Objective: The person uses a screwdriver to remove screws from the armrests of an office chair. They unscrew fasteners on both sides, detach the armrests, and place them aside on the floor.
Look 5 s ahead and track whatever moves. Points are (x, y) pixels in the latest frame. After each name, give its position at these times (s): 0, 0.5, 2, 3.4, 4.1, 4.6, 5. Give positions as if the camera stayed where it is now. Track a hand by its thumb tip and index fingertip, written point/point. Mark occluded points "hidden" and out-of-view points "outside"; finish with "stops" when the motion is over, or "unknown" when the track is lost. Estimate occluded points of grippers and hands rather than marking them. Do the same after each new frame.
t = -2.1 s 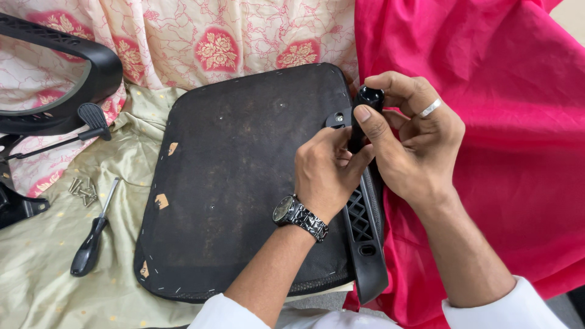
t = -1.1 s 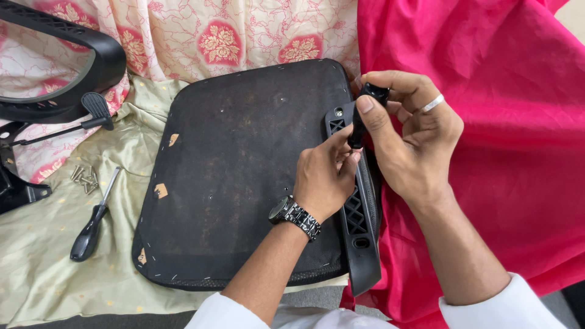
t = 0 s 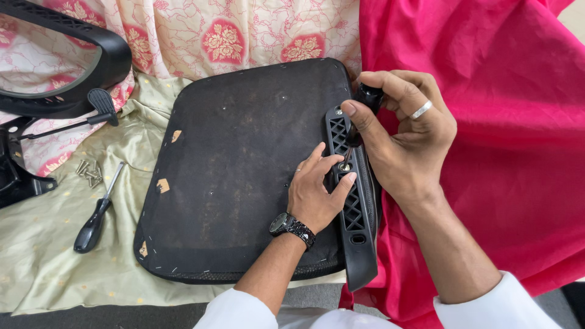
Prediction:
right hand: (347, 107)/(366, 83) (362, 105)/(378, 75) (362, 90)/(371, 58) (355, 91)/(375, 68) (358, 97)/(378, 71) (376, 93)/(385, 72) (360, 105)/(383, 81)

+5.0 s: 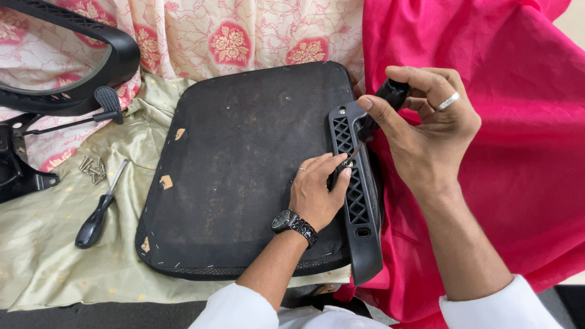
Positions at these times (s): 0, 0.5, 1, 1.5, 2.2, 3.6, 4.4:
black-handled screwdriver: (371, 124) (369, 120) (367, 116) (362, 113) (362, 112) (374, 115) (377, 119)
right hand: (366, 98)/(390, 74) (378, 96)/(390, 70) (380, 92)/(386, 65) (366, 82)/(377, 55) (374, 83)/(376, 64) (400, 84)/(400, 68) (407, 89)/(409, 70)

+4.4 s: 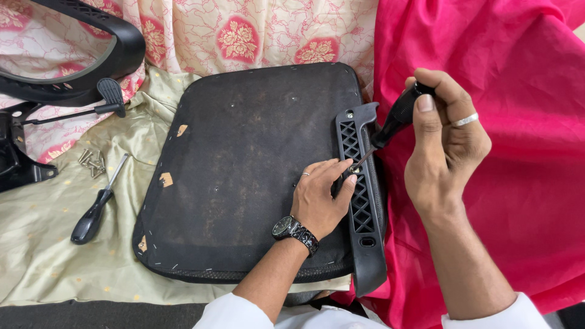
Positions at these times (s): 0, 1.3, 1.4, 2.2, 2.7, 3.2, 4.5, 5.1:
right hand: (423, 98)/(425, 78) (414, 87)/(415, 79) (406, 91)/(416, 79) (425, 93)/(431, 75) (425, 92)/(431, 75) (412, 92)/(427, 78) (416, 86)/(426, 64) (394, 76)/(404, 61)

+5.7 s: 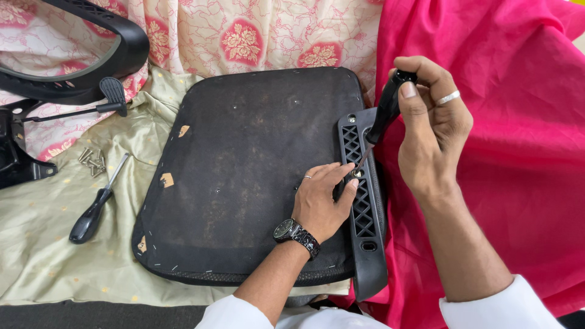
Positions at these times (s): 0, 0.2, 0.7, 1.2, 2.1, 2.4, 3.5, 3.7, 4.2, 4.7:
black-handled screwdriver: (380, 123) (385, 125) (389, 124) (390, 123) (388, 126) (391, 127) (399, 126) (395, 128) stops
right hand: (405, 87)/(402, 69) (391, 84)/(407, 64) (402, 83)/(417, 65) (410, 74)/(420, 57) (406, 82)/(414, 64) (413, 85)/(419, 71) (441, 90)/(434, 74) (412, 93)/(427, 74) (396, 83)/(407, 67) (416, 93)/(420, 75)

